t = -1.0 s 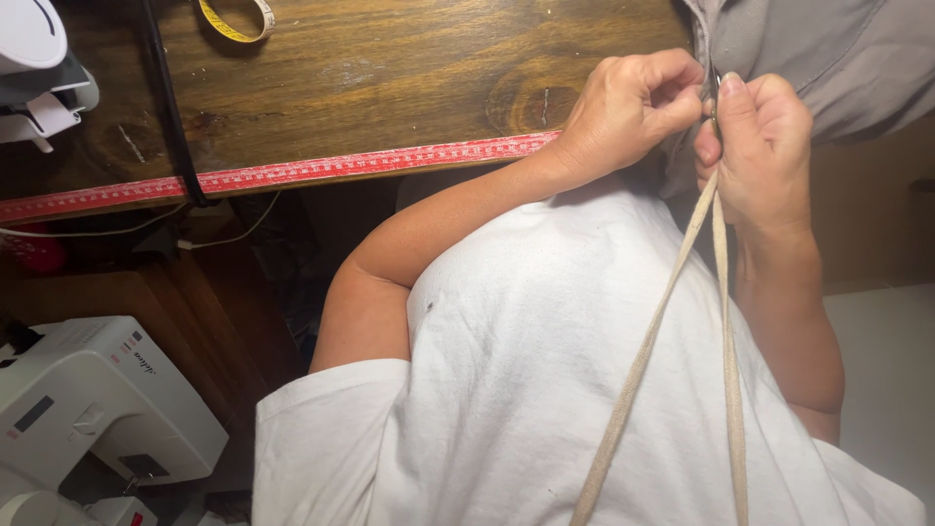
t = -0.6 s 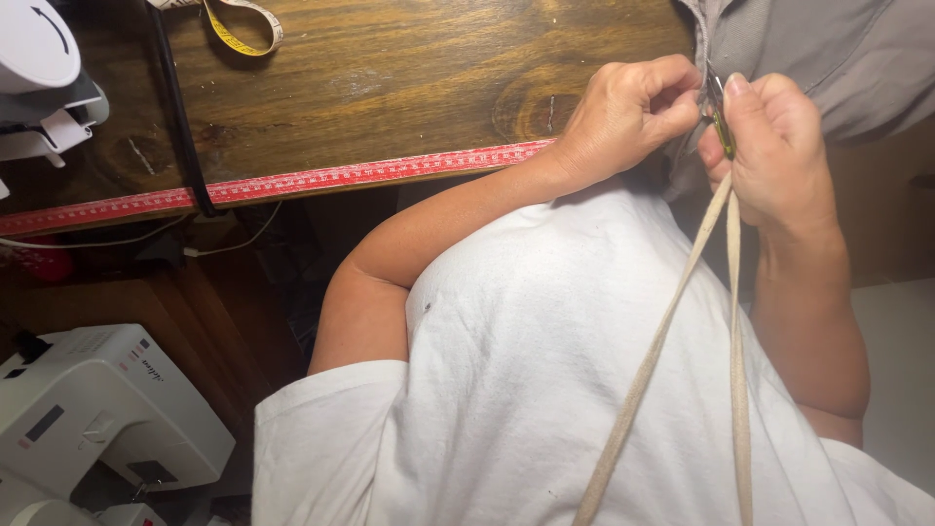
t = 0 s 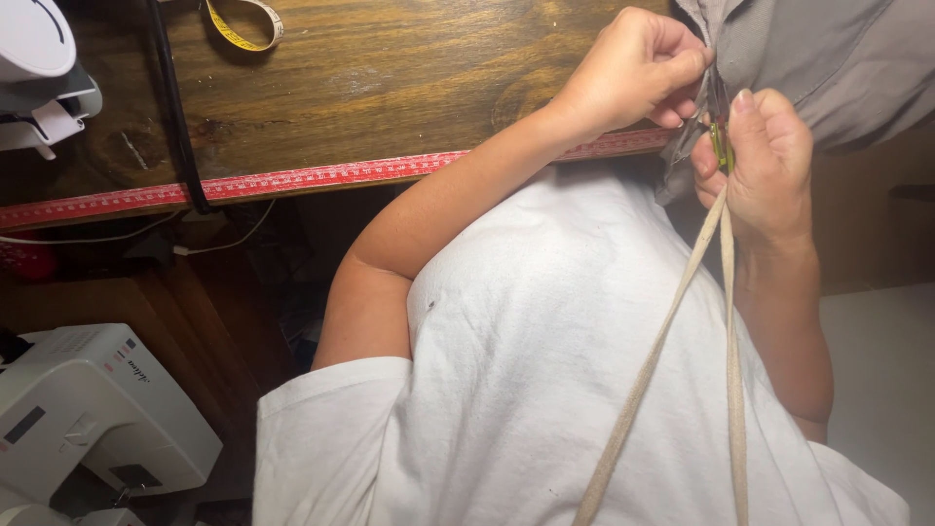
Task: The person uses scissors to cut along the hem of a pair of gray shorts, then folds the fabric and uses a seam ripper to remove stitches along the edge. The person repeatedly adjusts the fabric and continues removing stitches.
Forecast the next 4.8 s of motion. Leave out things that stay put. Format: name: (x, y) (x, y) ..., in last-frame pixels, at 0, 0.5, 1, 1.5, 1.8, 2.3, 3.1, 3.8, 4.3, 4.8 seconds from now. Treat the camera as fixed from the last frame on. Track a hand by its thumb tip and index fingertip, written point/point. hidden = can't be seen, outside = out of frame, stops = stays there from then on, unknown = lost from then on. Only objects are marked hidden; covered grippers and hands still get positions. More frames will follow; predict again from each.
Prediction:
gray shorts: (815, 66) (806, 62) (805, 60) (805, 58) (807, 59) (805, 49) stops
green-handled thread snips: (717, 126) (716, 107) (714, 88) (713, 81) (714, 81) (714, 76) (724, 81) (720, 81) (739, 100) (725, 81)
left hand: (709, 57)/(690, 88) (691, 78)/(689, 92) (691, 75)/(691, 90) (696, 70)/(691, 89) (694, 76)/(690, 94) (694, 79)/(686, 95) (696, 76)/(697, 90) (701, 75)/(696, 87) (698, 76)/(698, 88) (704, 73)/(699, 86)
right hand: (745, 95)/(734, 128) (721, 108)/(732, 129) (722, 97)/(732, 124) (720, 90)/(738, 117) (722, 90)/(741, 120) (725, 81)/(744, 111) (740, 77)/(750, 108) (732, 79)/(749, 107) (749, 68)/(754, 107) (740, 73)/(753, 106)

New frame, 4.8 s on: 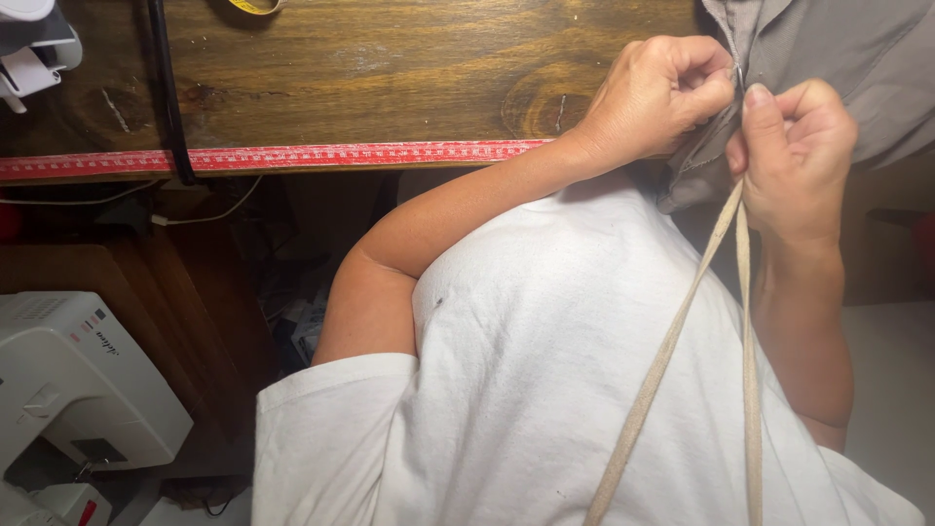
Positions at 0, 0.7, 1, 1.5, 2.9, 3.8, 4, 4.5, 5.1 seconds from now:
gray shorts: (830, 64) (829, 61) (834, 63) (828, 66) (837, 63) (822, 59) (825, 55) (829, 54) (844, 44)
green-handled thread snips: (739, 94) (738, 91) (747, 104) (734, 95) (744, 110) (728, 76) (730, 79) (729, 76) (773, 111)
left hand: (722, 84)/(714, 97) (719, 84)/(712, 99) (715, 88)/(713, 97) (712, 91)/(706, 101) (708, 70)/(703, 88) (709, 79)/(696, 87) (706, 79)/(702, 84) (706, 83)/(696, 86) (698, 46)/(696, 60)
right hand: (756, 88)/(764, 122) (754, 88)/(763, 119) (762, 84)/(768, 125) (751, 84)/(757, 118) (759, 66)/(742, 107) (737, 87)/(744, 116) (746, 84)/(749, 116) (744, 63)/(749, 99) (718, 91)/(785, 71)

